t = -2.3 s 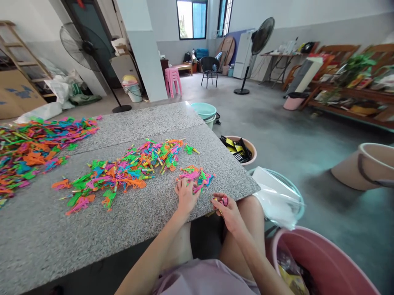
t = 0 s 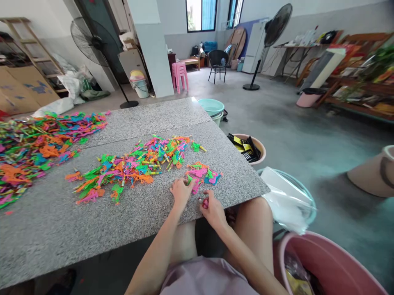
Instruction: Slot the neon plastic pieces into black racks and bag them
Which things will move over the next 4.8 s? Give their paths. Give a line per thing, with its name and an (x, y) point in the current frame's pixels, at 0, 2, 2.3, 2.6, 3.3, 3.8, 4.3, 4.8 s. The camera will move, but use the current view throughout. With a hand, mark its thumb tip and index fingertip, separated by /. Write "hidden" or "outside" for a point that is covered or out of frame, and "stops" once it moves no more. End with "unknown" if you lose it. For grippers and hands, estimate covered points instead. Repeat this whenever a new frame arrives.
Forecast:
green and pink toy gun: hidden (191, 188) (193, 183) (185, 188) (187, 201) (187, 199) (131, 159) hidden
pink plastic toy gun: hidden hidden hidden hidden (203, 170) (203, 170) (204, 167) (189, 185)
handful of small toy barrels: (206, 202) (217, 197) (214, 201) (211, 203) (209, 204) (209, 204) hidden hidden
left hand: (195, 179)/(188, 184) (170, 168)/(161, 164) (199, 191)/(192, 184) (194, 194)/(181, 189) (193, 199)/(189, 199) (193, 201)/(188, 201) (152, 156)/(138, 150) (194, 184)/(191, 187)
right hand: (202, 204)/(201, 198) (205, 194)/(206, 190) (204, 202)/(206, 193) (204, 201)/(206, 202) (198, 200)/(199, 202) (196, 201)/(199, 204) (203, 178)/(199, 175) (197, 183)/(199, 185)

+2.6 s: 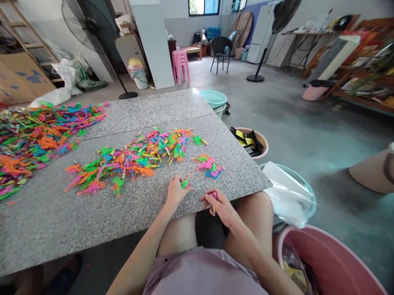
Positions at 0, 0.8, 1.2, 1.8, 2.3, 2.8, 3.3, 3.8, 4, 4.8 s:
green and pink toy gun: (186, 182) (189, 196) (188, 194) (131, 152) hidden hidden hidden hidden hidden hidden
pink plastic toy gun: hidden (205, 164) (205, 164) (206, 161) (191, 179) (187, 186) (186, 186) (154, 149) hidden hidden
left hand: (195, 188)/(182, 183) (194, 194)/(191, 193) (194, 196)/(190, 195) (152, 149)/(138, 143) (195, 178)/(192, 181) (188, 182)/(188, 184) (188, 183)/(187, 186) (170, 152)/(163, 154) (192, 183)/(180, 181) (195, 188)/(190, 186)
right hand: (205, 195)/(207, 197) (200, 195)/(201, 196) (198, 196)/(200, 198) (205, 172)/(201, 170) (198, 177)/(201, 180) (198, 183)/(196, 183) (197, 186)/(197, 188) (210, 179)/(209, 175) (205, 192)/(205, 191) (201, 193)/(202, 192)

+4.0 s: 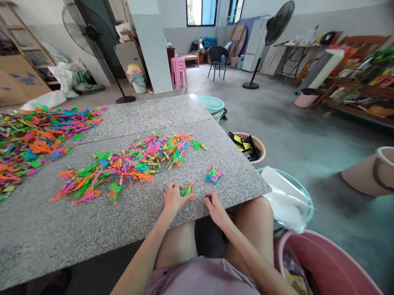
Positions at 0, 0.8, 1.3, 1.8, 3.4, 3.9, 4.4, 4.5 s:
small heap of neon toy guns: (127, 166) (127, 166) (127, 166) (127, 166) (127, 166) (139, 164) (149, 161) (154, 160)
green and orange toy gun: (187, 192) (193, 203) (190, 201) hidden hidden hidden hidden hidden
blue, pink and green toy gun: (214, 175) (214, 175) (214, 175) (216, 175) (125, 153) hidden hidden hidden
left hand: (192, 189)/(180, 187) (197, 195)/(191, 193) (190, 187)/(186, 185) (211, 178)/(199, 163) (138, 149)/(137, 148) (79, 169)/(72, 166) (118, 166)/(116, 164) (132, 163)/(131, 160)
right hand: (205, 198)/(205, 197) (203, 200)/(203, 199) (197, 198)/(196, 198) (232, 173)/(233, 171) (242, 174)/(240, 173) unknown

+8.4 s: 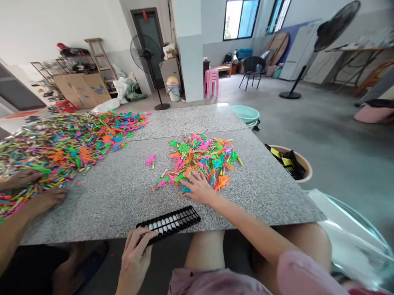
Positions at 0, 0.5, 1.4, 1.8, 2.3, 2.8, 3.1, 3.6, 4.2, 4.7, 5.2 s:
black plastic rack: (169, 224) (204, 213) (223, 209) (223, 209) (223, 209) (223, 209) (217, 211) (223, 209) (225, 211) (225, 210) (223, 208)
blue plastic toy gun: hidden hidden (215, 196) (225, 200) (210, 210) (201, 212) (196, 211) (196, 210) (198, 213) (196, 213) (195, 211)
orange plastic toy gun: hidden hidden hidden hidden hidden hidden hidden hidden (207, 203) (198, 201) (193, 200)
left hand: (148, 237)/(157, 232) (191, 234)/(199, 223) (203, 206)/(204, 201) (219, 232)/(213, 214) (226, 244)/(221, 228) (223, 247)/(223, 231) (203, 238)/(196, 224) (205, 223)/(202, 219) (206, 225)/(203, 220) (206, 225)/(203, 223) (202, 223)/(203, 219)
right hand: (186, 196)/(182, 182) (208, 192)/(201, 185) (220, 192)/(217, 189) (211, 206)/(213, 208) (204, 219)/(204, 218) (201, 223)/(201, 220) (237, 206)/(228, 198) (235, 174)/(231, 176) (203, 207)/(202, 197) (200, 205)/(194, 195) (195, 205)/(193, 203)

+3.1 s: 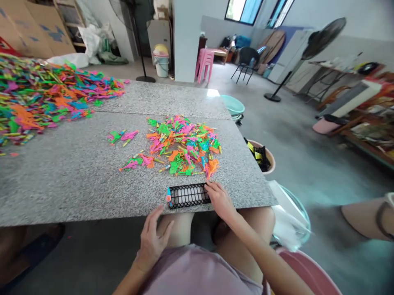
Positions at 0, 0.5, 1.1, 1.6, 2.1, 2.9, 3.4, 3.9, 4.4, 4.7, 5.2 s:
black plastic rack: (190, 195) (196, 194) (197, 196) (197, 195) (196, 193) (198, 197) (198, 197) (198, 197) (192, 195) (194, 196) (197, 196)
orange plastic toy gun: hidden hidden (181, 188) (172, 186) (167, 184) (171, 184) (173, 185) (174, 186) (170, 182) stops
pink and orange toy gun: (211, 168) (211, 168) (211, 168) (211, 168) (211, 168) (207, 176) (194, 184) (174, 202) stops
green and orange toy gun: hidden hidden hidden hidden hidden hidden hidden hidden hidden (199, 172) (180, 186)
left hand: (172, 220)/(166, 208) (176, 206)/(174, 202) (177, 208)/(174, 204) (177, 208)/(175, 207) (173, 207)/(174, 203) (171, 199)/(177, 187) (173, 204)/(179, 191) (176, 211)/(181, 191) (174, 205)/(179, 195) (173, 207)/(178, 197) (173, 208)/(177, 200)
right hand: (209, 192)/(202, 184) (213, 162)/(209, 164) (177, 192)/(177, 181) (173, 189)/(169, 179) (169, 189)/(167, 187) (213, 169)/(209, 169) (183, 203)/(186, 198) (176, 207)/(175, 205) (197, 176)/(191, 174) (199, 184)/(197, 177) (177, 189)/(175, 185)

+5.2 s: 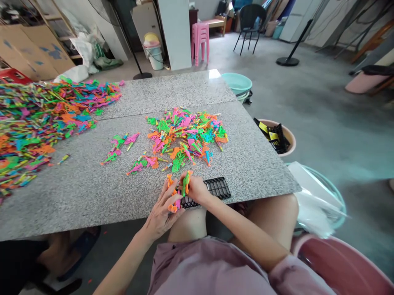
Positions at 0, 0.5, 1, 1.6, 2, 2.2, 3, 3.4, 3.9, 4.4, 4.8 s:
black plastic rack: (204, 193) (202, 192) (196, 194) (201, 193) (200, 193) (199, 193) (198, 191) (199, 191) (199, 189) (194, 191) (198, 190)
green and orange toy gun: (186, 183) (174, 184) (172, 184) (172, 183) (172, 183) (171, 183) (171, 182) stops
blue and orange toy gun: (206, 154) (206, 154) (208, 161) (216, 166) (222, 152) (231, 155) (234, 157) (196, 195) (184, 198) (174, 197) (175, 196)
pink and green toy gun: hidden hidden hidden hidden hidden hidden hidden hidden hidden (197, 148) (228, 158)
left hand: (180, 207)/(182, 199) (179, 206)/(183, 198) (177, 205)/(180, 198) (177, 205)/(179, 199) (177, 205)/(179, 198) (177, 204)/(179, 197) (179, 204)/(180, 197) (177, 206)/(181, 197) (179, 207)/(181, 193) stops
right hand: (183, 186)/(181, 183) (176, 188)/(173, 183) (209, 173)/(207, 172) (210, 161)/(209, 163) (219, 164)/(216, 166) (227, 163)/(216, 159) (234, 171)/(237, 168) (187, 204)/(187, 204) (184, 203)/(184, 202) (186, 173)/(188, 162) (233, 152)/(227, 151)

